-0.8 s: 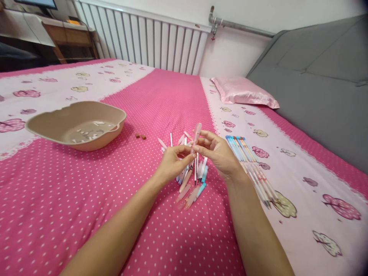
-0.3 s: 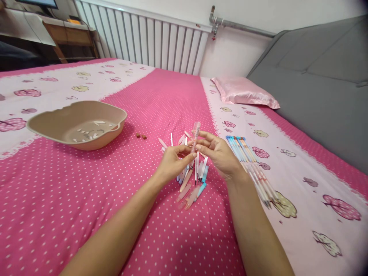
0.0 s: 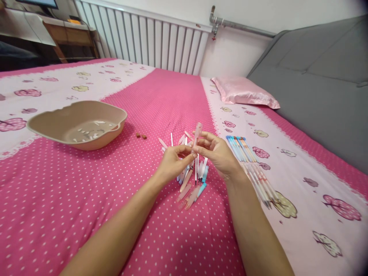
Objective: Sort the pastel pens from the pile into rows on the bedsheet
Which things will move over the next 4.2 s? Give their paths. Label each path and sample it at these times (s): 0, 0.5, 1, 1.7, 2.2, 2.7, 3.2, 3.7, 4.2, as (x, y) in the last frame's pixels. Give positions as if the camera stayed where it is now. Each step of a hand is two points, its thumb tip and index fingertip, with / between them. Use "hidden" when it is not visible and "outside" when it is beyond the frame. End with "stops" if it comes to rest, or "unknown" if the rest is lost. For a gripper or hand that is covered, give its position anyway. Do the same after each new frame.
translucent pink pen: (195, 140) (195, 141) (196, 141) (199, 139) (199, 140) (196, 141) (194, 142) (176, 134) (179, 133)
left hand: (197, 155)/(197, 155) (198, 155)/(198, 155) (197, 156)/(197, 157) (203, 155)/(201, 161) (203, 157)/(201, 163) (200, 159)/(194, 161) (201, 160)/(190, 161) (190, 143)/(186, 145) (175, 147)/(165, 139)
right hand: (192, 148)/(194, 134) (193, 146)/(190, 134) (192, 148)/(194, 135) (196, 144)/(195, 133) (196, 145)/(194, 134) (192, 147)/(193, 137) (190, 148)/(192, 140) (183, 154)/(187, 147) (182, 152)/(182, 151)

